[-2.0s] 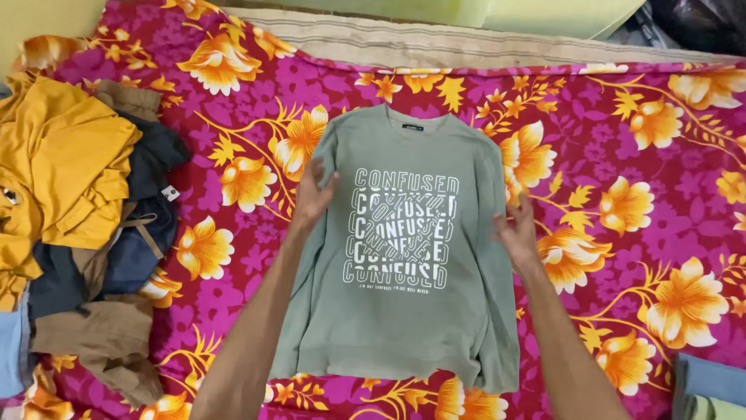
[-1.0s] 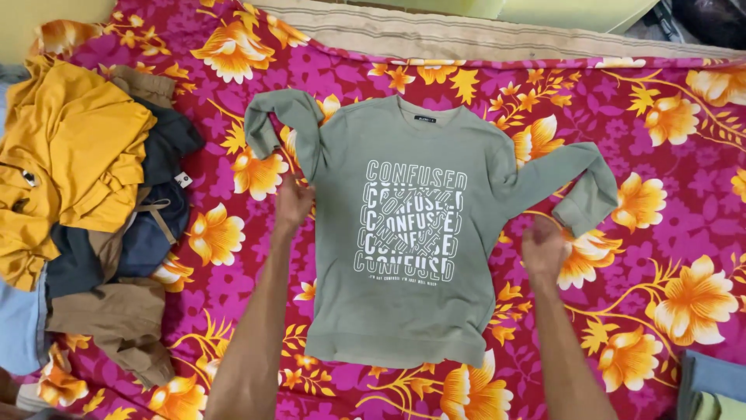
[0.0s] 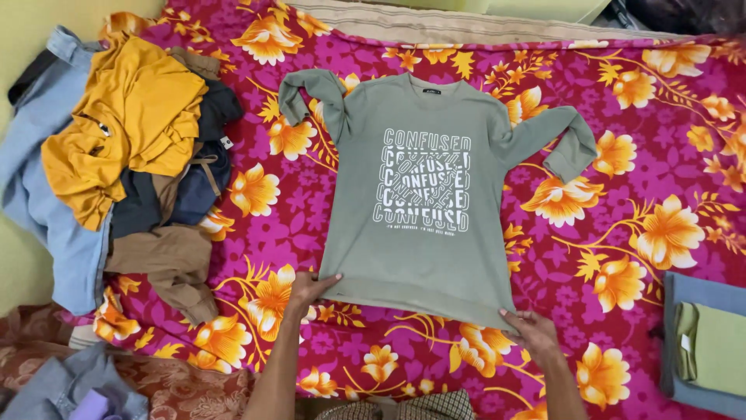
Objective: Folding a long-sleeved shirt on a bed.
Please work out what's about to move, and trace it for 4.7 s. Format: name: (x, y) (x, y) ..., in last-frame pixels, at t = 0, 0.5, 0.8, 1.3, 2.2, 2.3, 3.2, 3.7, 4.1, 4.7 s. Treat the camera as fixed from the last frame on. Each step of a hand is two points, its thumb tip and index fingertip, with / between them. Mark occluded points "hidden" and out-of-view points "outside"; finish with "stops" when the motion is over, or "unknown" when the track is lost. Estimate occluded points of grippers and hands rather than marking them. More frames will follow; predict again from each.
green sweatshirt with white CONFUSED print: (423, 192) (415, 214) (412, 217) (407, 210) (409, 209) (411, 209) (412, 209) (411, 210) (410, 223) (408, 251)
left hand: (340, 275)/(329, 279) (319, 307)/(315, 311) (316, 311)/(311, 316) (312, 318)/(317, 307) (315, 315)/(320, 311) (311, 319)/(317, 317) (323, 299)/(307, 297) (321, 300)/(319, 301) (313, 318)/(311, 321) (303, 356)/(301, 359)
right hand: (504, 312)/(509, 315) (503, 346)/(513, 341) (494, 350)/(503, 346) (421, 327)/(421, 318) (383, 321)/(382, 318) (387, 326)/(384, 324) (458, 319)/(468, 316) (480, 334)/(484, 336) (507, 349)/(505, 347) (500, 394)/(498, 391)

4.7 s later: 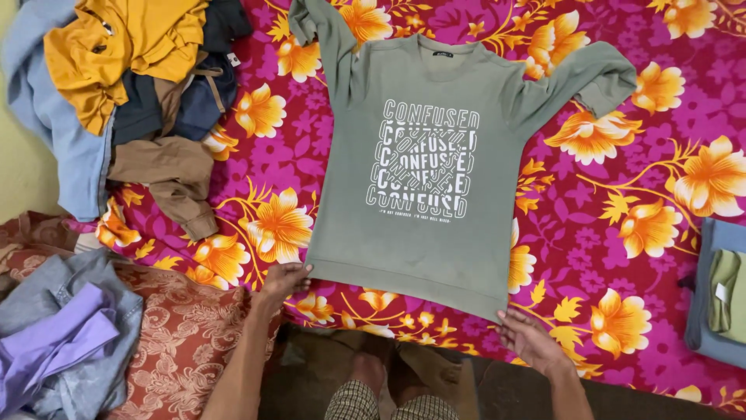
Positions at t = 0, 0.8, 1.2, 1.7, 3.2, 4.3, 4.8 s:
green sweatshirt with white CONFUSED print: (422, 171) (415, 149) stops
left hand: (310, 267)/(308, 270) (389, 213)/(385, 187) (348, 206)/(329, 181) (406, 189)/(400, 164) (362, 86)/(359, 60) (372, 57)/(366, 35) (371, 47)/(362, 24)
right hand: (501, 316)/(499, 315) (427, 212)/(429, 189) (471, 225)/(508, 211) (405, 187)/(419, 162) (407, 101)/(412, 75) (377, 56)/(391, 27) (388, 56)/(395, 28)

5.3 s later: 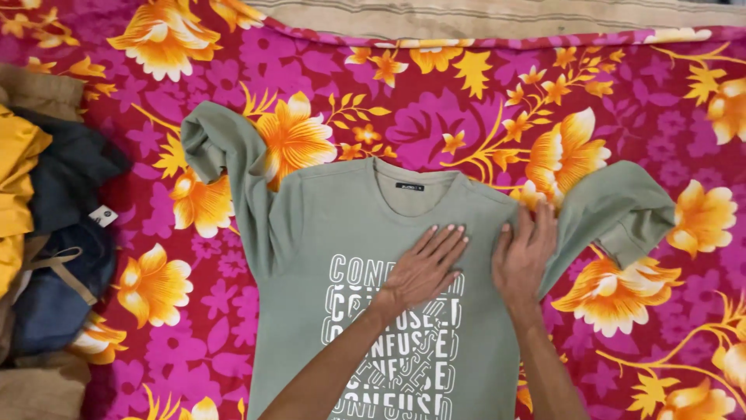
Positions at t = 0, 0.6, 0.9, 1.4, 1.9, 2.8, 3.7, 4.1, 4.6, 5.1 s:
green sweatshirt with white CONFUSED print: (390, 338) (393, 339) (399, 354) (399, 354) (399, 354) (399, 354) (399, 354) (399, 354) (399, 354) (396, 328)
left hand: (457, 271)/(465, 236) (465, 213)/(470, 178) (464, 211)/(471, 178) (459, 207)/(473, 176) (461, 236)/(462, 202) (353, 401)/(329, 367) outside/(281, 397) (302, 338)/(280, 308) (289, 273)/(268, 246) (230, 167)/(219, 175)
right hand: (502, 229)/(519, 203) (549, 245)/(578, 239) (488, 227)/(511, 205) (464, 214)/(498, 190) (475, 351)/(510, 326) (447, 412)/(491, 391) outside/(474, 407) (366, 341)/(388, 306) (322, 255)/(342, 219) (316, 234)/(333, 197)

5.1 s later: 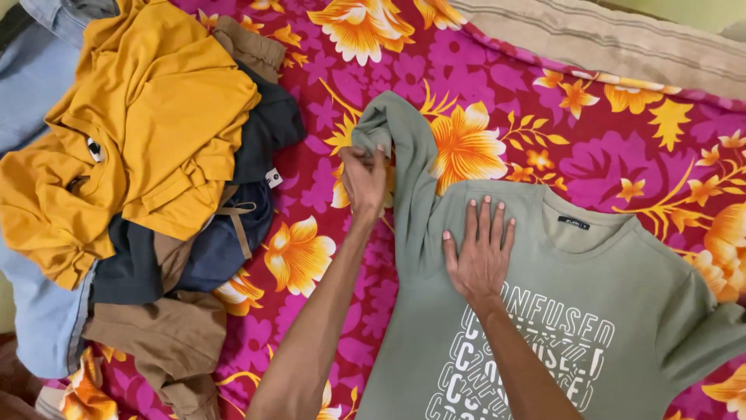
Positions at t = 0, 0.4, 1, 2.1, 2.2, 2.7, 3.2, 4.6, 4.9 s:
green sweatshirt with white CONFUSED print: (530, 356) (529, 378) outside outside outside outside outside (517, 381) (496, 374)
left hand: (380, 147)/(362, 152) (377, 166)/(365, 163) outside outside outside outside outside (378, 362)/(381, 360) (380, 303)/(375, 294)
right hand: (447, 234)/(476, 201) (448, 236)/(479, 201) (532, 370)/(471, 362) outside outside outside outside (435, 372)/(439, 377) (449, 322)/(455, 327)

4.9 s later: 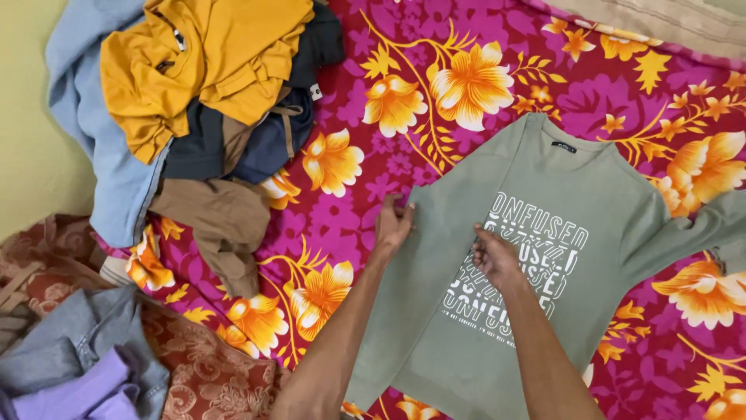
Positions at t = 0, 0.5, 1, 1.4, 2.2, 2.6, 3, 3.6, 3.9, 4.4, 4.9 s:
green sweatshirt with white CONFUSED print: (513, 271) (507, 288) (503, 285) (516, 279) (516, 279) (516, 279) (516, 279) (516, 279) (512, 284) (512, 300) (515, 307)
left hand: (414, 207)/(407, 203) (413, 193)/(406, 192) (411, 181)/(420, 187) (445, 220)/(448, 192) (406, 262)/(405, 227) (424, 252)/(430, 225) (374, 335)/(376, 304) (351, 365)/(339, 351) (323, 384)/(320, 375) (344, 374)/(334, 365) (344, 373)/(338, 368)
right hand: (474, 227)/(478, 234) (495, 198)/(494, 201) (512, 150)/(511, 151) (458, 173)/(484, 150) (417, 268)/(444, 243) (432, 240)/(451, 216) (383, 328)/(411, 301) (360, 312)/(386, 284) (335, 357)/(358, 328) (385, 387)/(408, 374) (380, 393)/(383, 395)

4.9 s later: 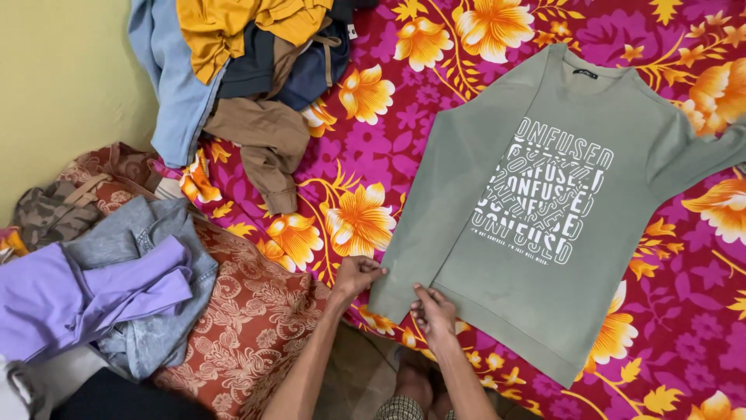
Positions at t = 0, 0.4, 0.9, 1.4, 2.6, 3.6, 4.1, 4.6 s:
green sweatshirt with white CONFUSED print: (539, 198) (536, 196) (528, 194) (537, 182) (541, 170) stops
left hand: (384, 271)/(379, 270) (385, 266)/(382, 272) (382, 256)/(382, 255) (377, 234)/(374, 227) (498, 218)/(503, 190) (574, 165)/(583, 139) (602, 138)/(616, 107) (608, 150)/(611, 127)
right hand: (416, 287)/(419, 292) (419, 284)/(417, 287) (419, 284)/(426, 282) (440, 254)/(452, 245) (522, 223)/(545, 202) (676, 171)/(681, 177) (740, 162)/(723, 164) outside

